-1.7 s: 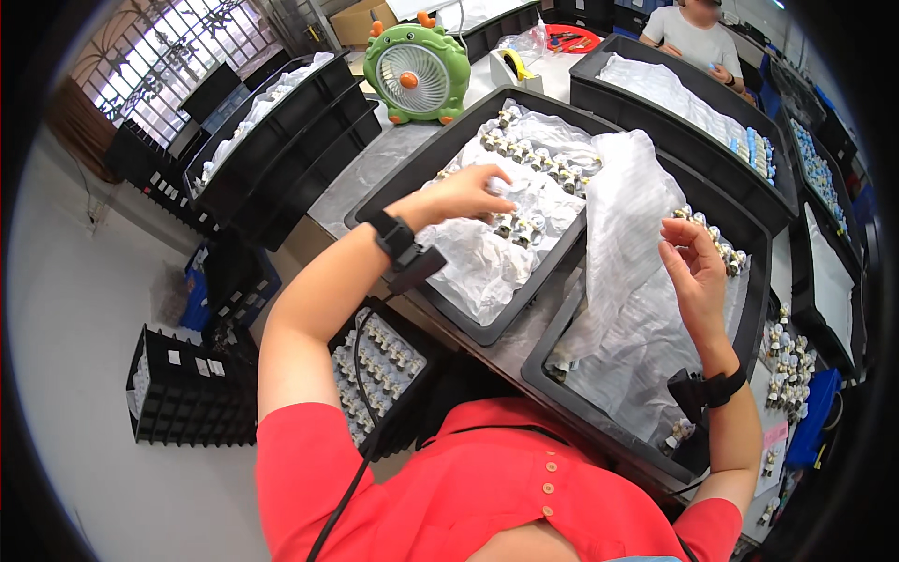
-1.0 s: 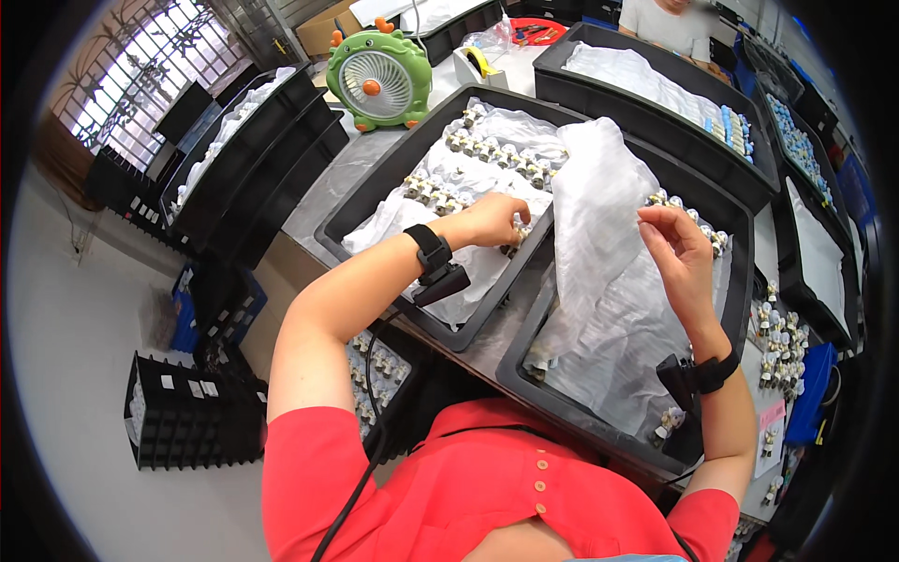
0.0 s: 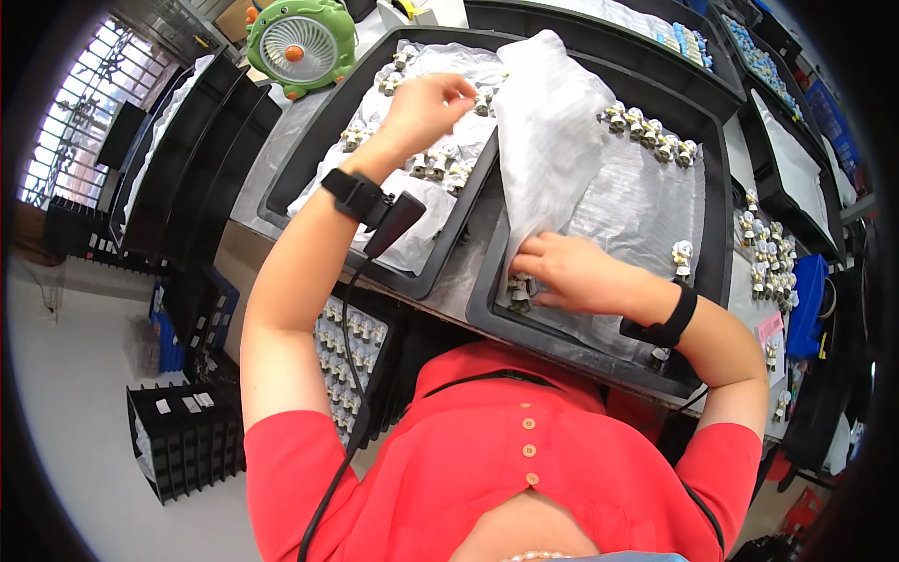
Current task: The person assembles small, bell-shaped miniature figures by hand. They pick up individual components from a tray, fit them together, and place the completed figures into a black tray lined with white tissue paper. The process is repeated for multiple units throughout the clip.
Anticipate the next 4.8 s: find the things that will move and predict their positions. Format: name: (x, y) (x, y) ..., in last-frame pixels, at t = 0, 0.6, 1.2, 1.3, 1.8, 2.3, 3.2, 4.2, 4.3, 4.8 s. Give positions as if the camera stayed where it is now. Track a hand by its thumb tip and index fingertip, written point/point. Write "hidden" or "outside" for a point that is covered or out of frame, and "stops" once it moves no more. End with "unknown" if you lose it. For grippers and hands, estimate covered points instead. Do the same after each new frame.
small white-haired figurine: (520, 291) (564, 191) (583, 161) (578, 150) (573, 148) (577, 153) (582, 150) (581, 152) stops
left hand: (472, 105)/(472, 98) (565, 125)/(582, 134) (573, 140)/(581, 132) (569, 134)/(578, 120) (559, 132)/(570, 117) (569, 132)/(586, 139) (564, 118)/(598, 140) (569, 125)/(599, 148) stops
right hand: (541, 292)/(516, 271) (576, 202)/(569, 165) (593, 174)/(584, 118) (594, 174)/(589, 110) (589, 176)/(581, 115) (579, 182)/(585, 112) (565, 205)/(583, 101) (565, 203)/(576, 117) stops

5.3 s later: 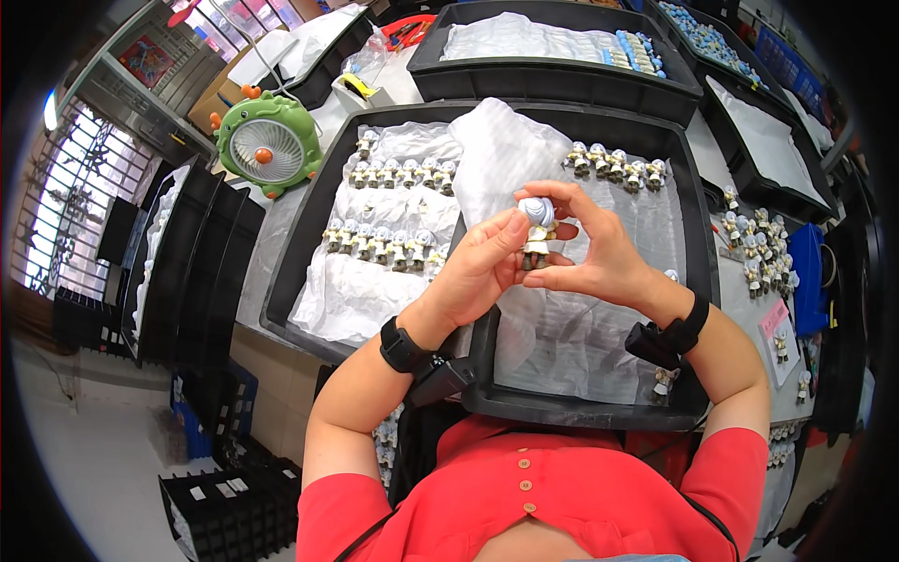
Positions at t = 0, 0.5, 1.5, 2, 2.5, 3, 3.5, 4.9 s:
small white-haired figurine: (537, 232) (535, 231) (535, 231) (533, 237) (442, 225) (317, 290) (317, 305) hidden
left hand: (518, 206)/(558, 214) (515, 210)/(552, 209) (522, 217)/(552, 199) (516, 212)/(556, 210) (433, 188)/(460, 173) (338, 295)/(325, 280) (323, 310)/(313, 297) (310, 304)/(307, 296)
right hand: (530, 279)/(528, 190) (531, 278)/(529, 189) (531, 278)/(531, 179) (533, 278)/(524, 194) (540, 269)/(538, 168) (548, 233)/(541, 167) (541, 257)/(526, 226) (541, 280)/(528, 257)

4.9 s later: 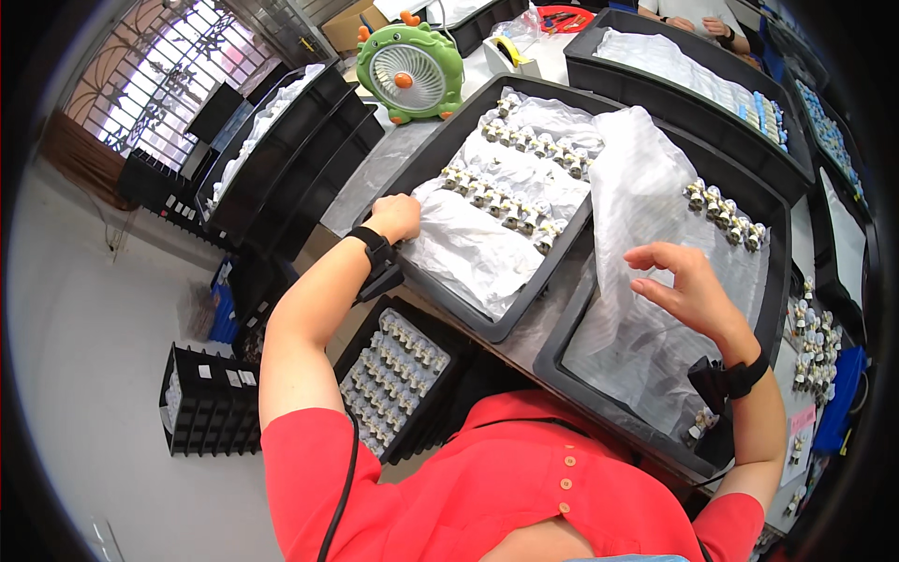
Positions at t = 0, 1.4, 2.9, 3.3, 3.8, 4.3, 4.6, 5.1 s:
small white-haired figurine: (701, 423) (701, 423) (701, 423) (701, 423) (701, 423) (703, 422) (696, 412) (694, 368)
white foam liner sheet: (652, 316) (652, 316) (652, 316) (652, 316) (652, 316) (652, 316) (652, 316) (665, 301)
left hand: (404, 229)/(404, 222) (428, 218)/(435, 198) (618, 229)/(636, 208) (652, 236)/(660, 232) (658, 236)/(667, 224) (664, 250)/(673, 242) (668, 259)/(677, 249) (663, 259)/(670, 250)
right hand: (639, 284)/(635, 258) (633, 308)/(628, 276) (634, 289)/(631, 260) (674, 246)/(681, 217) (659, 360)/(666, 353) (697, 445)/(711, 411) (695, 419)/(703, 398) (684, 387)/(699, 344)

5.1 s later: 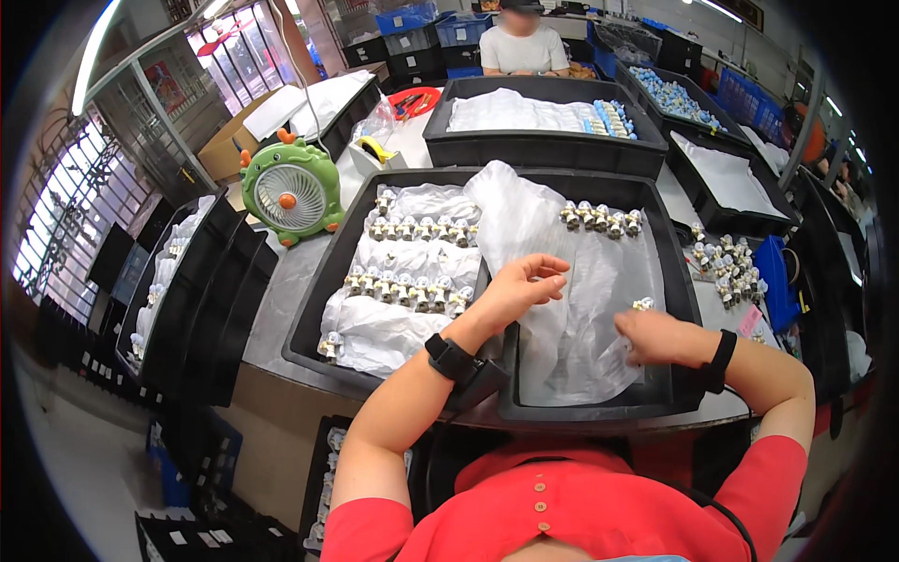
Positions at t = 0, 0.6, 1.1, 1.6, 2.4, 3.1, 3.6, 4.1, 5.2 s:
small white-haired figurine: (631, 348) (613, 295) (575, 272) (562, 260) (568, 250) (557, 254) (551, 250) (551, 250) (572, 308)
white foam liner sheet: (579, 312) (576, 303) (549, 254) (530, 238) (530, 232) (565, 307) (585, 305) (575, 289) (575, 289)
left hand: (563, 281)/(565, 271) (565, 285)/(568, 272) (570, 292)/(567, 270) (566, 289)/(550, 237) (567, 278)/(552, 254) (554, 261)/(548, 242) (545, 256)/(536, 242) (550, 260)/(536, 244) (549, 266)/(546, 253)
right hand: (630, 368)/(624, 330) (621, 312)/(602, 287) (575, 285)/(567, 262) (573, 254)/(560, 230) (578, 256)/(562, 233) (570, 261)/(556, 239) (564, 281)/(552, 282) (566, 284)/(556, 289) (571, 331)/(564, 299)

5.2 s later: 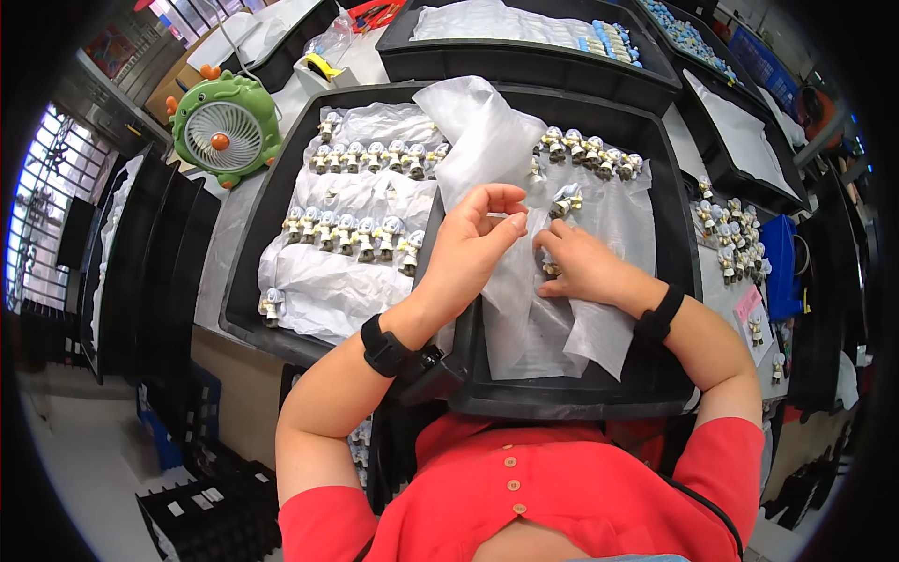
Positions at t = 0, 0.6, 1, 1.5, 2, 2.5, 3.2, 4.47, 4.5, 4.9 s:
small white-haired figurine: (549, 263) (548, 215) (545, 216) (545, 209) (537, 208) (540, 212) (544, 211) (280, 303) (282, 302) (288, 309)
left hand: (522, 216)/(520, 195) (531, 226)/(520, 180) (544, 241)/(533, 176) (531, 236)/(533, 174) (525, 221)/(525, 176) (511, 198)/(527, 182) (520, 197)/(537, 186) (303, 290)/(285, 276) (305, 292)/(287, 278) (294, 316)/(281, 295)
right hand: (546, 285)/(541, 246) (564, 198)/(538, 165) (559, 208)/(535, 164) (552, 226)/(545, 169) (556, 209)/(544, 164) (560, 201)/(541, 178) (564, 202)/(551, 191) (550, 218)/(535, 201) (551, 218)/(536, 202) (579, 160)/(572, 146)

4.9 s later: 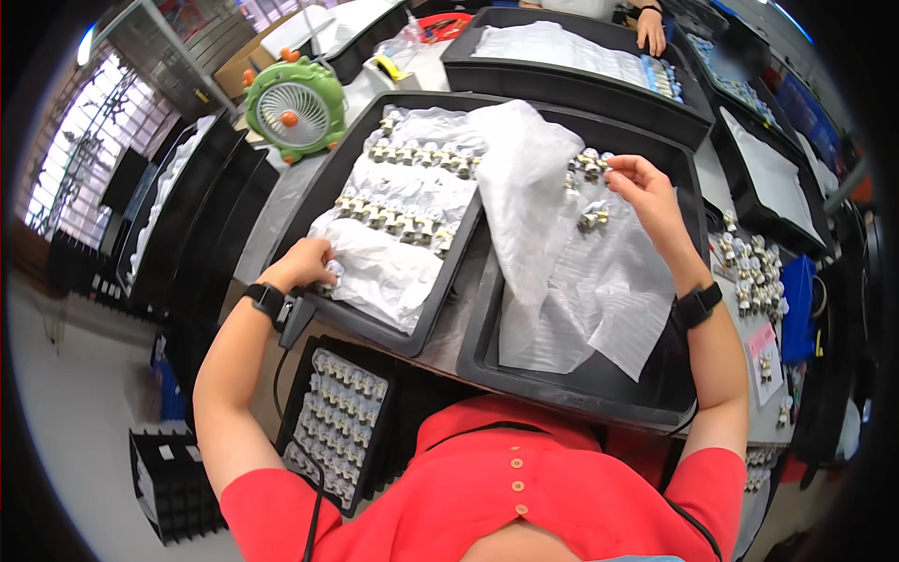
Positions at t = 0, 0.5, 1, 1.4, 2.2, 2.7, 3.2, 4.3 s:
small white-haired figurine: (593, 218) (589, 216) (565, 195) (561, 194) (557, 205) stops
left hand: (333, 284)/(325, 263) (524, 213)/(527, 189) (546, 190)/(551, 174) (546, 196)/(547, 176) (552, 204)/(559, 187) (534, 181)/(576, 192) (538, 185)/(577, 196) (563, 231)/(575, 199)
right hand: (610, 177)/(606, 165) (586, 228)/(588, 198) (562, 235)/(579, 150) (559, 243)/(576, 150) (565, 246)/(561, 168) (556, 250)/(578, 150) (555, 252)/(572, 153) (556, 248)/(555, 179)

